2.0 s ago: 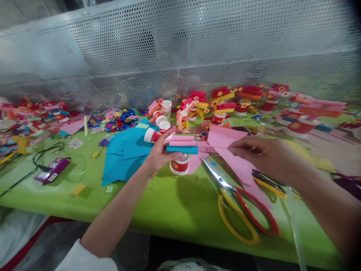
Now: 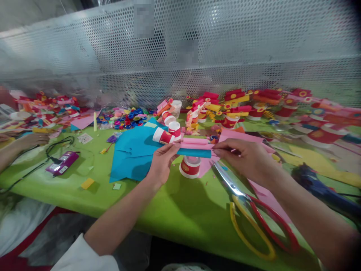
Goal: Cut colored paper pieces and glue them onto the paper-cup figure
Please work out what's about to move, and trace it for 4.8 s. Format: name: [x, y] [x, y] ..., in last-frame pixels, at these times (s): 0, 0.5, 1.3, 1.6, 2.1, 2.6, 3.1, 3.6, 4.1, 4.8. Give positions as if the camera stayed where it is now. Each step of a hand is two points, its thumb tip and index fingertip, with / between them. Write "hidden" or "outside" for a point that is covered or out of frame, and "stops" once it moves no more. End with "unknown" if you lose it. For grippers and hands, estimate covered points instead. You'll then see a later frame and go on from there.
left hand: [182, 144]/[180, 143] [181, 144]/[180, 142] [189, 158]/[182, 137] [190, 156]/[181, 136] [189, 155]/[180, 136] [192, 157]/[180, 134] [195, 158]/[183, 136] [195, 156]/[184, 136] [194, 156]/[185, 137] [194, 151]/[187, 141]
right hand: [214, 149]/[212, 152] [217, 151]/[214, 146] [214, 149]/[214, 151] [215, 149]/[214, 150] [216, 153]/[212, 146] [221, 141]/[215, 150] [219, 144]/[212, 148] [220, 142]/[214, 151] [211, 149]/[209, 150] [212, 150]/[210, 152]

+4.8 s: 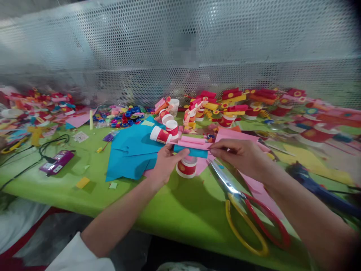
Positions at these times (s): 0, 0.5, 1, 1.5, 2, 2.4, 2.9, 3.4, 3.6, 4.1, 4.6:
right hand: [209, 149]/[207, 151] [211, 149]/[206, 153] [213, 151]/[206, 154] [215, 152]/[207, 154] [215, 152]/[207, 156] [205, 155]/[205, 140] [205, 148]/[208, 147] [200, 150]/[206, 149] [201, 150]/[205, 148] [202, 151]/[205, 147] [199, 151]/[205, 150]

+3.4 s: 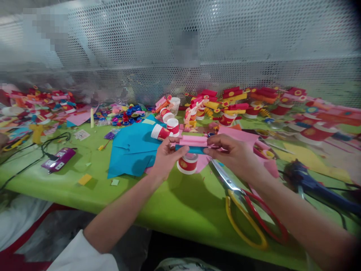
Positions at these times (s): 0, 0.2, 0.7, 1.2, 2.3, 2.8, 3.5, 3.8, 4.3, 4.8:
left hand: [191, 146]/[180, 143] [191, 146]/[181, 144] [191, 146]/[183, 143] [191, 145]/[185, 144] [192, 147]/[182, 144] [193, 146]/[183, 145] [191, 147]/[180, 146] [192, 148]/[178, 145] [193, 150]/[178, 145] [167, 132]/[174, 143]
right hand: [201, 147]/[207, 147] [202, 147]/[206, 146] [204, 148]/[206, 145] [201, 148]/[206, 147] [194, 148]/[202, 148] [194, 148]/[202, 149] [200, 150]/[201, 143] [207, 150]/[208, 144] [209, 149]/[211, 149] [211, 151]/[213, 150]

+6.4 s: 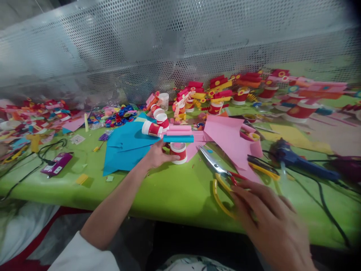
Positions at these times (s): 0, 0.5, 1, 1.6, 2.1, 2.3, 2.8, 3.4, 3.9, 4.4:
left hand: [182, 157]/[178, 144] [175, 161]/[173, 144] [169, 143]/[166, 143] [159, 131]/[154, 144] [179, 161]/[177, 139] [181, 159]/[178, 143] [179, 155]/[175, 141] [161, 145]/[161, 133] [128, 128]/[124, 127] [131, 129]/[126, 127]
right hand: [236, 195]/[231, 188] [196, 202]/[187, 200] [185, 199]/[177, 200] [184, 200]/[176, 200] [184, 198]/[178, 198] [185, 198]/[179, 199] [185, 199]/[179, 199] [185, 201]/[179, 200] stops

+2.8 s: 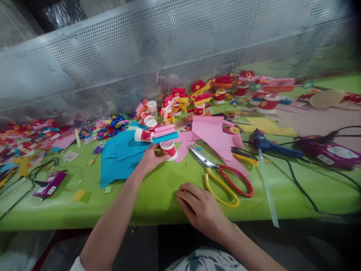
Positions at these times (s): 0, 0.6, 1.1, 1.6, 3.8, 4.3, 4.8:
left hand: [171, 156]/[166, 144] [154, 149]/[152, 138] [120, 138]/[116, 137] [123, 139]/[118, 137] unknown
right hand: [181, 196]/[175, 197] [181, 198]/[175, 198] [182, 200]/[175, 200] [182, 201]/[175, 200] [249, 153]/[238, 149] [244, 144]/[244, 145] [242, 170]/[234, 168]

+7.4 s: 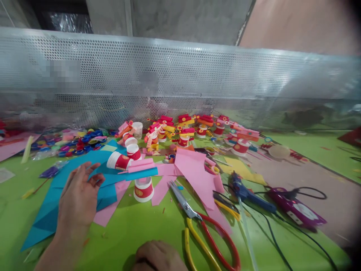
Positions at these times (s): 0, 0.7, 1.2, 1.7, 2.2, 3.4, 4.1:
left hand: [88, 163]/[90, 164] [88, 161]/[90, 164] [88, 162]/[90, 164] [87, 162]/[90, 165] [90, 162]/[90, 165] [105, 212]/[107, 215] [49, 251]/[76, 241]
right hand: [125, 263]/[134, 262] [120, 265]/[132, 265] [126, 265]/[134, 267] [124, 266]/[133, 269] [132, 267]/[129, 270] [140, 268]/outside [140, 268]/outside

